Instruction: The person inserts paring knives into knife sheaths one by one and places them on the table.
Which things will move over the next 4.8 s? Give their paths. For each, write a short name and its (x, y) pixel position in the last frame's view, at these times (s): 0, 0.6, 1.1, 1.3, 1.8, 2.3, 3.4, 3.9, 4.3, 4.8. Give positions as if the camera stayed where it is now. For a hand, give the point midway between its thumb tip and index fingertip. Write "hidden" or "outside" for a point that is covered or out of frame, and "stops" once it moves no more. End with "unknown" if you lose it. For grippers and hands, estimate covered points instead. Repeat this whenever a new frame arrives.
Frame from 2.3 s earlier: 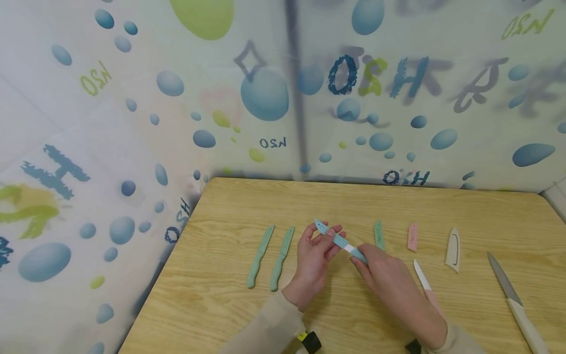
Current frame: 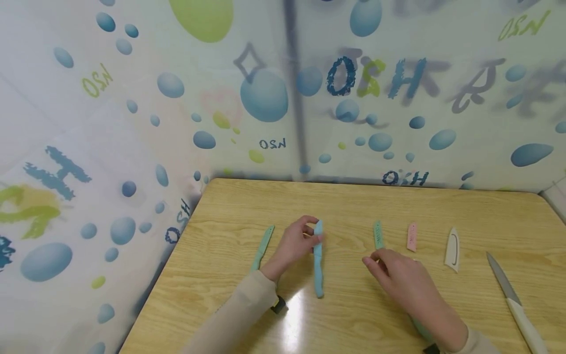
blue paring knife: (318, 264) (307, 269) (308, 267) (301, 271) stops
blue knife sheath: (318, 236) (310, 244) stops
green paring knife: (419, 327) (419, 327) (419, 327) (419, 327) (419, 327) (419, 327) (419, 327) (419, 327) (402, 303) (397, 296)
green knife sheath: (378, 235) (378, 235) (378, 235) (378, 235) (378, 235) (378, 235) (380, 228) (354, 220) (337, 217) (327, 215)
left hand: (317, 230) (311, 235) (308, 237) (312, 232) (353, 224) (369, 221) (372, 230) (353, 211) (334, 206) (324, 205)
right hand: (362, 262) (364, 263) (367, 264) (372, 265) (401, 258) (413, 260) (411, 263) (402, 273) (397, 295) (396, 297)

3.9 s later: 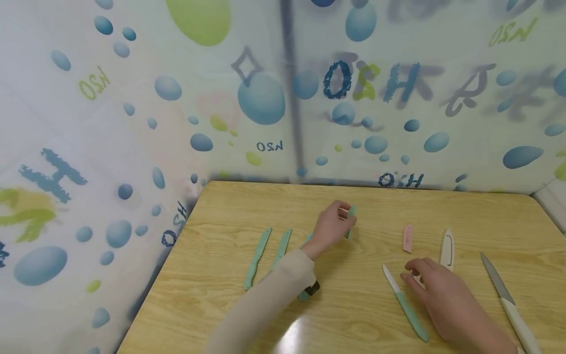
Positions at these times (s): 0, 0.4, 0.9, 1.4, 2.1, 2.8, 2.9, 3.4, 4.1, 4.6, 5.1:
green paring knife: (405, 304) (404, 303) (400, 297) (396, 282) (390, 258) (384, 248) (382, 247) (363, 242) (350, 242) stops
green knife sheath: (351, 221) (334, 218) (324, 216) (320, 219) (318, 219) (316, 221) (315, 221) (306, 217) (302, 218) (304, 219) (309, 219)
pink paring knife: (424, 286) (424, 286) (424, 286) (413, 290) (399, 294) (405, 303) (406, 304) (411, 296) (422, 284) stops
left hand: (350, 212) (331, 207) (321, 207) (316, 209) (312, 211) (309, 213) (309, 212) (300, 210) (296, 211) (298, 209) (303, 210)
right hand: (398, 274) (394, 295) (393, 298) (388, 283) (379, 255) (373, 246) (371, 244) (354, 246) (342, 247) stops

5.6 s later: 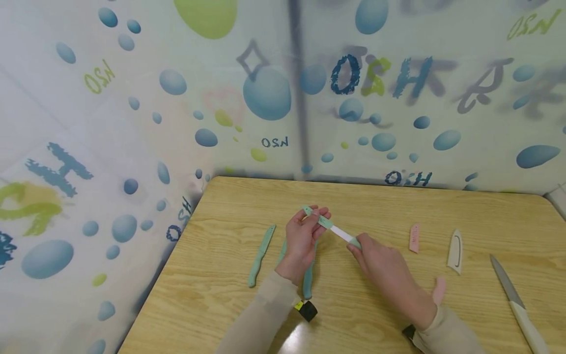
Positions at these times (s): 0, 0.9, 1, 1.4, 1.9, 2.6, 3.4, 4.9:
green paring knife: (356, 244) (357, 233) (357, 233) (356, 233) (358, 239) (356, 241) (346, 244) (335, 266)
green knife sheath: (317, 217) (323, 204) (324, 204) (326, 209) (330, 218) (338, 226) (337, 220) (333, 242)
left hand: (315, 208) (320, 195) (321, 196) (323, 200) (327, 209) (334, 216) (337, 212) (331, 234)
right hand: (349, 248) (351, 237) (351, 237) (351, 237) (356, 245) (354, 247) (371, 244) (405, 252)

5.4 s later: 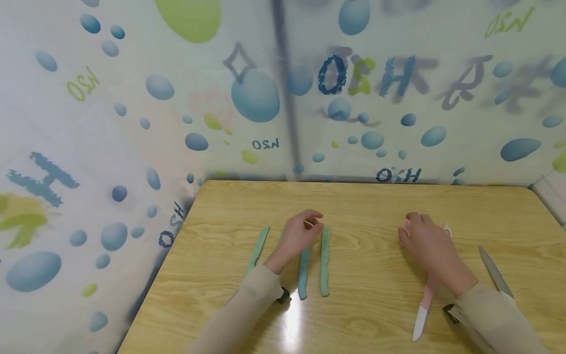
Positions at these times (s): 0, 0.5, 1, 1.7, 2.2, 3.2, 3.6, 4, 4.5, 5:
pink knife sheath: (405, 227) (405, 227) (405, 227) (405, 227) (405, 227) (405, 227) (359, 243) (364, 230) (348, 215) (323, 216)
left hand: (318, 221) (297, 220) (293, 224) (296, 227) (316, 226) (356, 239) (354, 239) (359, 231) (348, 213) (323, 207)
right hand: (401, 226) (398, 229) (382, 230) (354, 235) (358, 231) (382, 242) (384, 242) (387, 244) (398, 260) (415, 285)

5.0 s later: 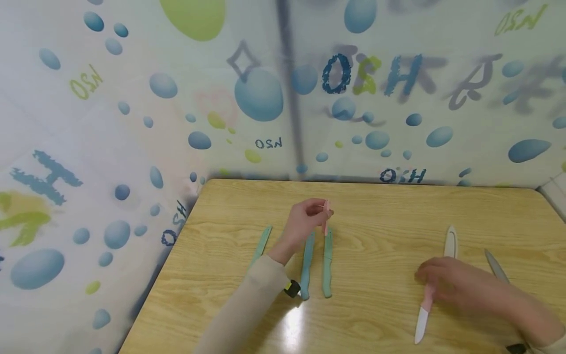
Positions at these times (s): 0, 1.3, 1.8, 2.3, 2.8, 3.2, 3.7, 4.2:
pink paring knife: (426, 305) (410, 286) (407, 270) (399, 258) (390, 254) (379, 256) (371, 257) (369, 255)
pink knife sheath: (326, 217) (311, 215) (311, 219) (312, 221) (316, 224) (318, 226) stops
left hand: (326, 207) (309, 206) (308, 209) (308, 211) (312, 216) stops
right hand: (419, 287) (404, 287) (404, 274) (390, 260) (382, 256) (373, 259) (364, 260) (362, 258)

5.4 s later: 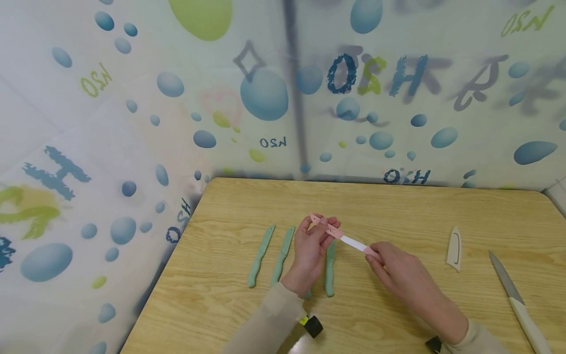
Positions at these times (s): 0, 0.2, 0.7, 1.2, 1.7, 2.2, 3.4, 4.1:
pink paring knife: (371, 252) (370, 252) (367, 251) (366, 250) (364, 249) (364, 249) (358, 252) (355, 268)
pink knife sheath: (326, 227) (327, 227) (328, 229) (330, 230) (334, 232) (338, 233) (350, 232) (351, 245)
left hand: (320, 218) (320, 218) (322, 220) (324, 221) (328, 222) (332, 225) (321, 213) (303, 215)
right hand: (364, 257) (363, 256) (361, 255) (358, 253) (357, 253) (356, 252) (357, 260) (351, 272)

